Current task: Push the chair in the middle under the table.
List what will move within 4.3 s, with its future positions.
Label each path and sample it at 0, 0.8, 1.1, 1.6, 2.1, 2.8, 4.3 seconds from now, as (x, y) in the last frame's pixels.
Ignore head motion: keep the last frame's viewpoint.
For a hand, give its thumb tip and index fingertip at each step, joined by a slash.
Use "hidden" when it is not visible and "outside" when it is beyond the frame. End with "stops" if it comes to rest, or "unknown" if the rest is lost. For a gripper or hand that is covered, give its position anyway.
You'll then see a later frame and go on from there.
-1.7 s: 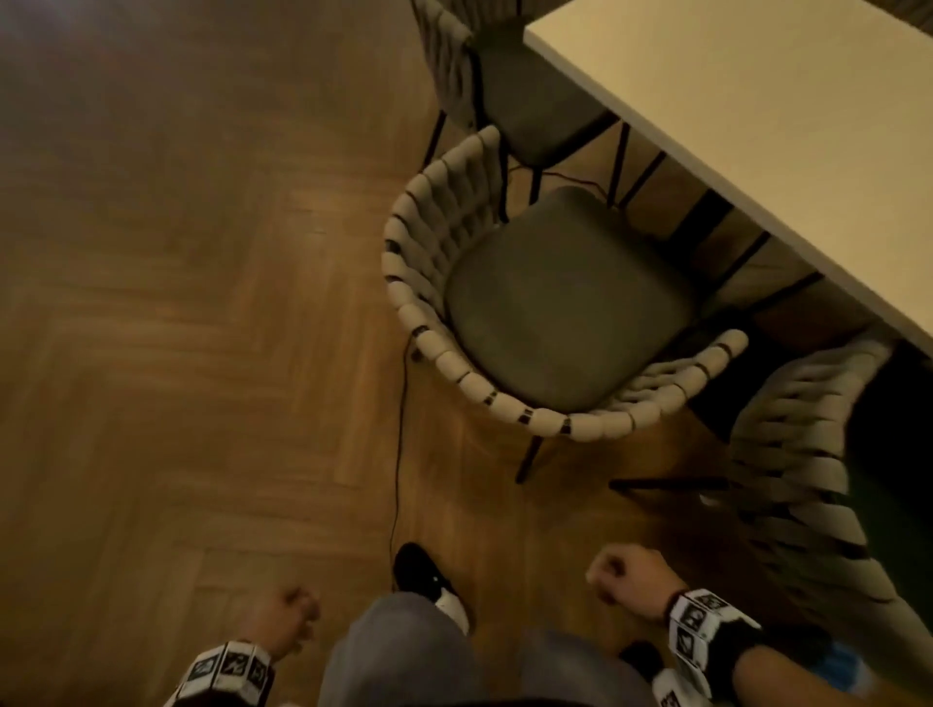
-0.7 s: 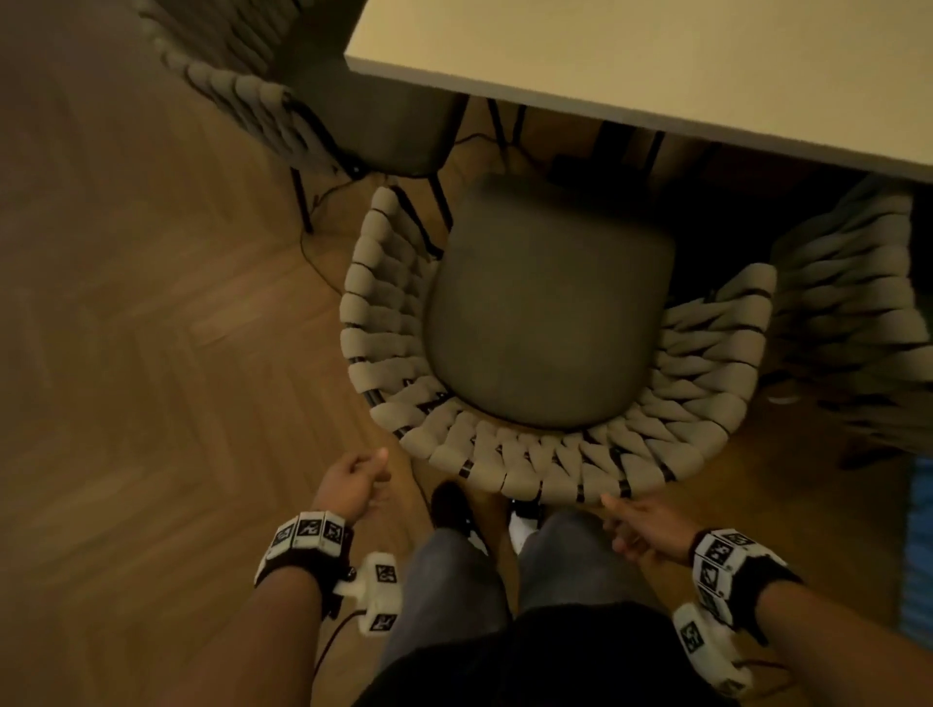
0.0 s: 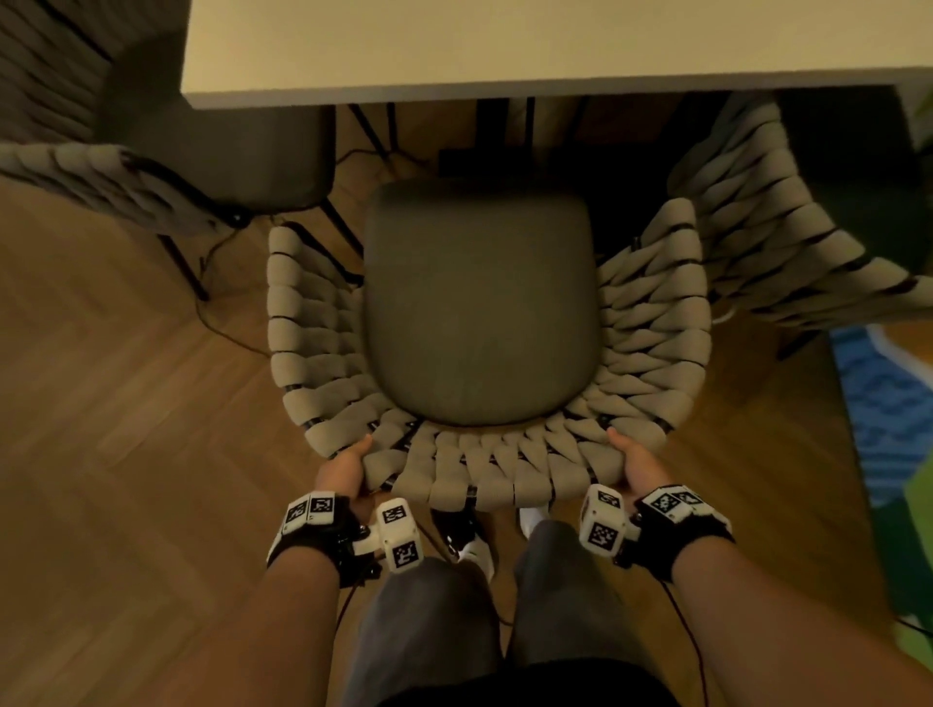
woven chair with olive seat: (484, 335) (504, 318) (513, 288) (507, 246) (508, 241) (540, 236) (555, 231)
left hand: (376, 430)/(381, 438) (403, 418)/(400, 403) (422, 367)/(418, 355) (423, 294)/(422, 298) (407, 272)/(371, 276) (434, 270)/(407, 229) (702, 307)/(710, 259)
right hand: (597, 425)/(585, 431) (623, 415)/(617, 405) (627, 372)/(622, 366) (616, 293)/(622, 301) (649, 271)/(697, 272) (639, 319)/(647, 295) (848, 235)/(840, 228)

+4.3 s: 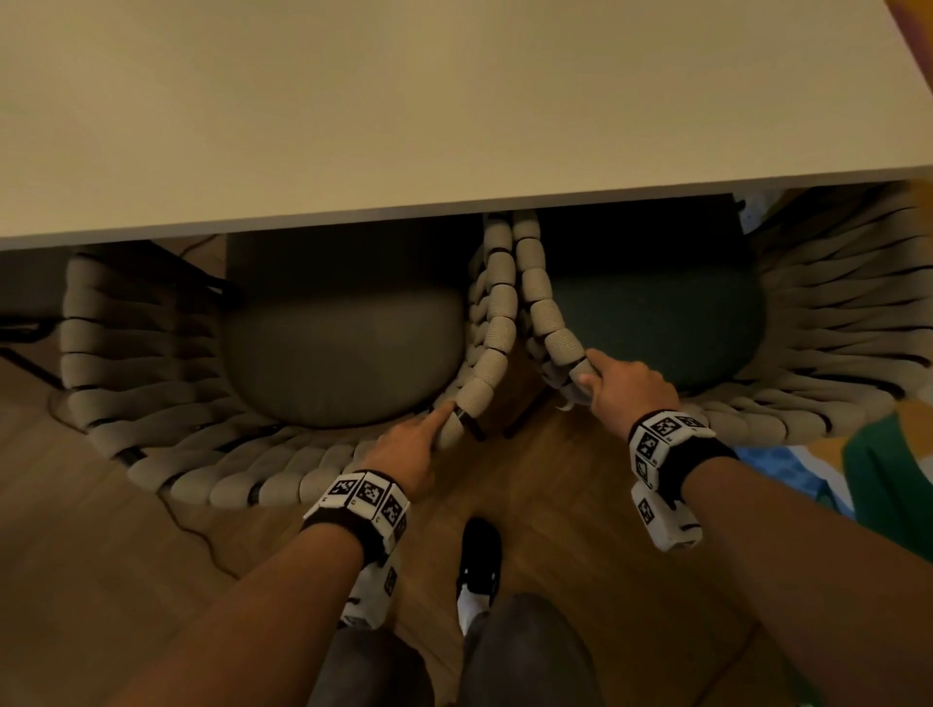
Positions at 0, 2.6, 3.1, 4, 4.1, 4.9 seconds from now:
woven chair with olive seat: (313, 357) hidden outside stops
woven chair with olive seat: (29, 292) (29, 292) (29, 292) (25, 249) (31, 251) (34, 235)

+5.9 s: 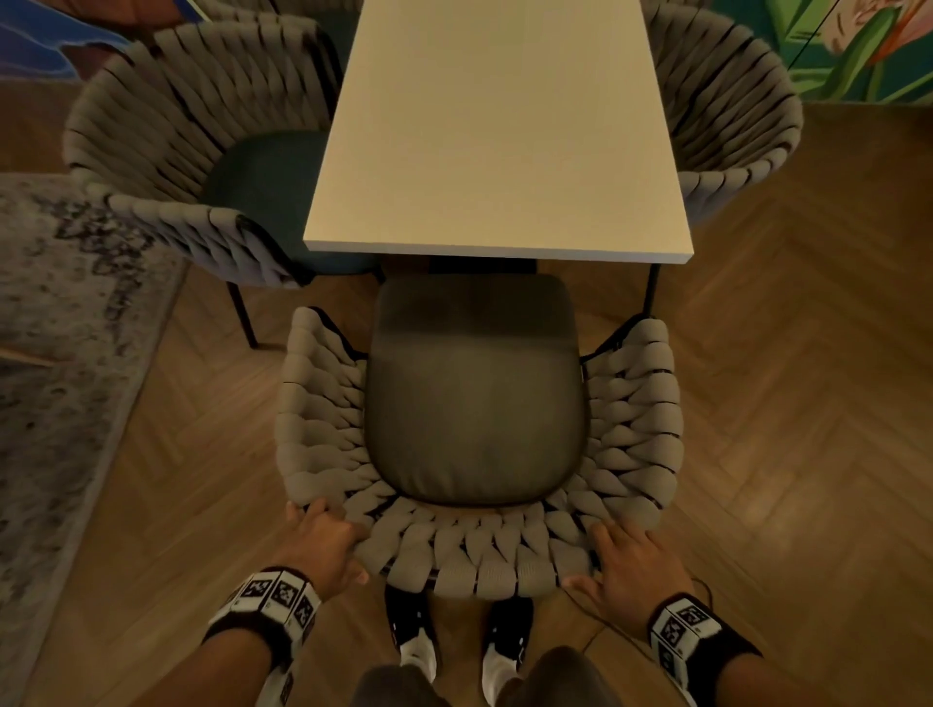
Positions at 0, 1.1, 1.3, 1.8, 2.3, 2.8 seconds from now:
woven chair with olive seat: (477, 426) (475, 407) (477, 411) (479, 406) (484, 411) (488, 403)
left hand: (369, 564)/(371, 522) (365, 542)/(327, 482) (352, 502)/(325, 478) (352, 478)/(339, 457) (359, 486)/(344, 463) (363, 483)/(347, 456)
right hand: (561, 564)/(587, 531) (579, 489)/(601, 484) (618, 461)/(656, 464) (608, 477)/(631, 492) (621, 482)/(636, 494) (630, 484)/(635, 484)

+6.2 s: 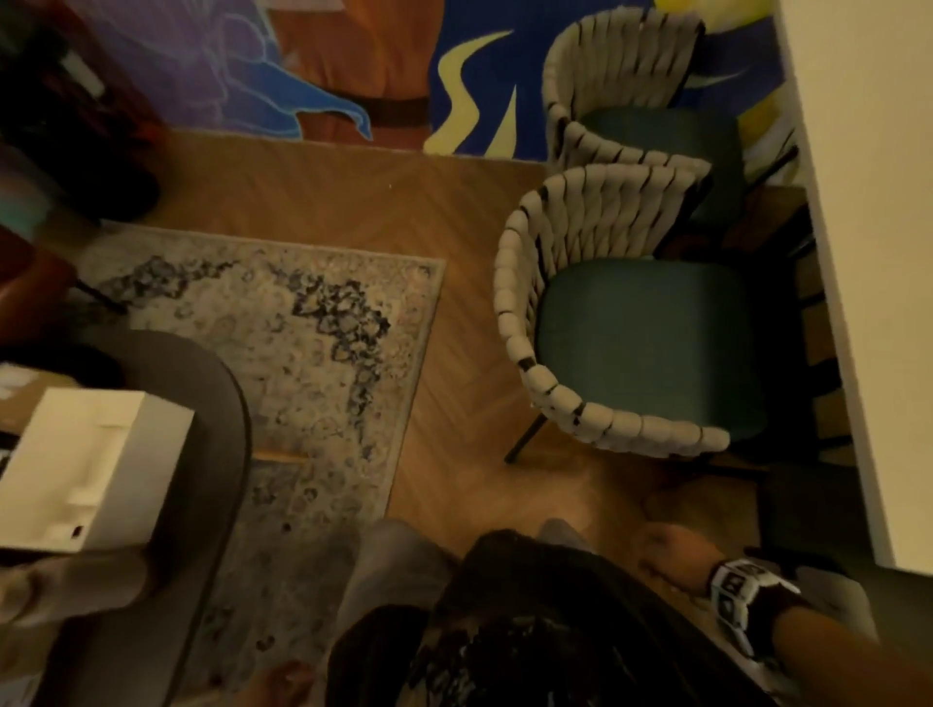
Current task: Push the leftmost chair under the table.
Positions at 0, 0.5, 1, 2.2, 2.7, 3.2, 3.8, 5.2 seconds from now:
woven chair with green seat: (634, 328) (634, 328) (634, 328) (613, 311) (659, 302) (688, 322) (698, 319) (711, 323)

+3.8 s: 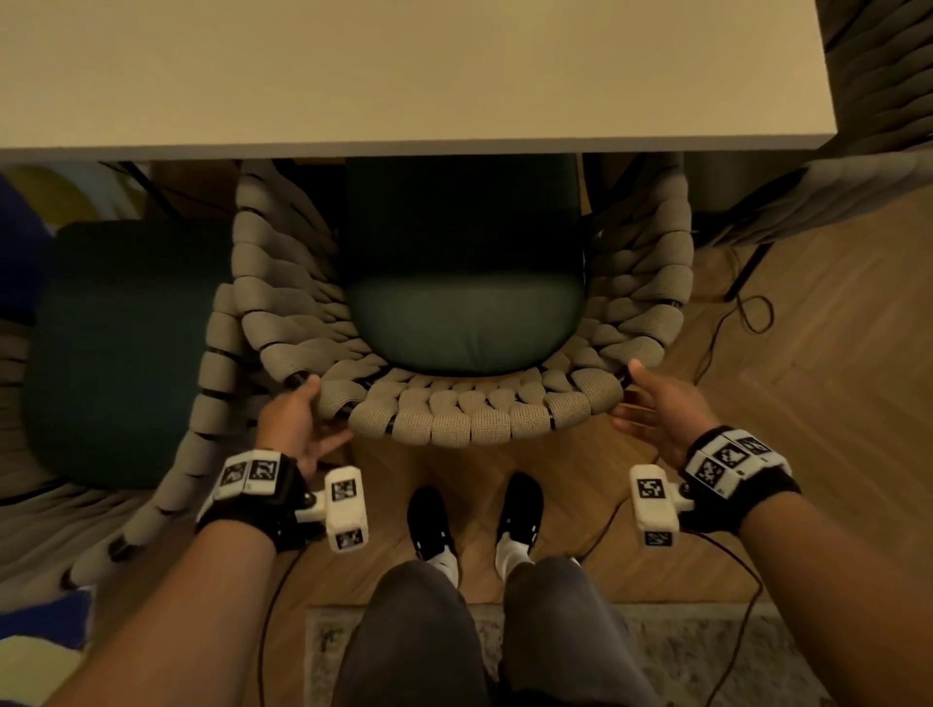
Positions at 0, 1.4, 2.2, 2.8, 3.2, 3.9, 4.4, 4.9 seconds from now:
woven chair with green seat: (117, 386) (117, 386) (117, 386) (105, 395) (101, 397) (91, 351) (92, 303) (68, 298)
left hand: (322, 375)/(325, 378) outside outside outside outside outside outside outside
right hand: (624, 361)/(615, 373) (301, 623)/(299, 638) (67, 548)/(119, 542) (104, 515)/(146, 519) (69, 530)/(124, 508) (70, 456)/(120, 436) (75, 375)/(122, 379) (37, 371)/(114, 342)

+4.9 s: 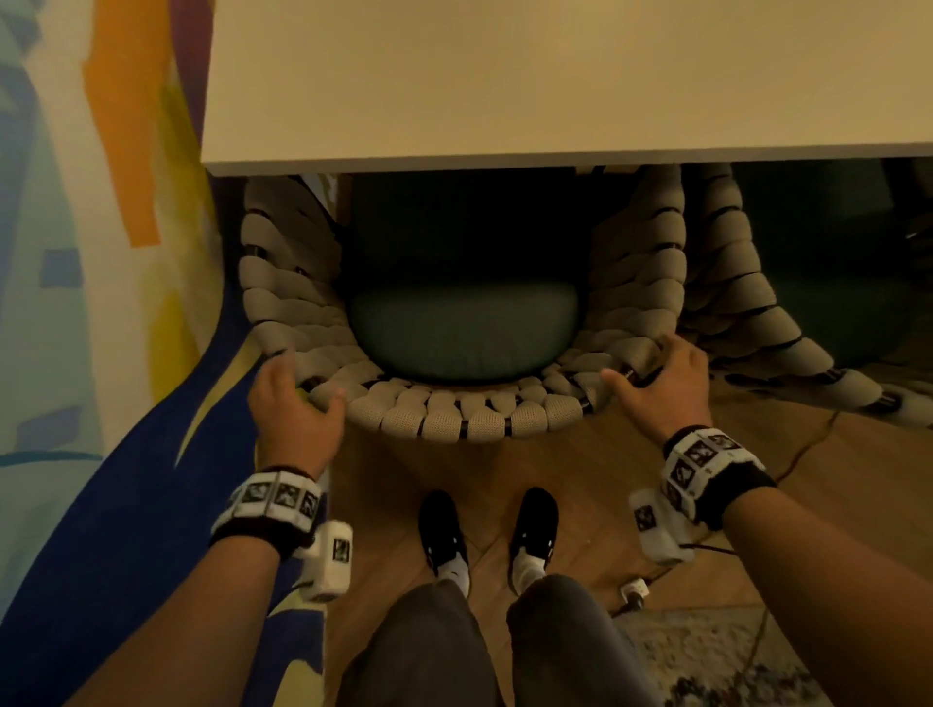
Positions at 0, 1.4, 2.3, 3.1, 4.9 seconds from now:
woven chair with green seat: (816, 284) (816, 284) (836, 301) (867, 292) outside
woven chair with green seat: (464, 303) (432, 301) (432, 301) (445, 310) hidden
left hand: (341, 386)/(296, 353) (796, 339)/(783, 284) (781, 359)/(753, 301) (654, 362)/(615, 335) outside
right hand: (602, 370)/(655, 340) (896, 396)/(894, 351) outside/(927, 397) (784, 379)/(784, 343) outside

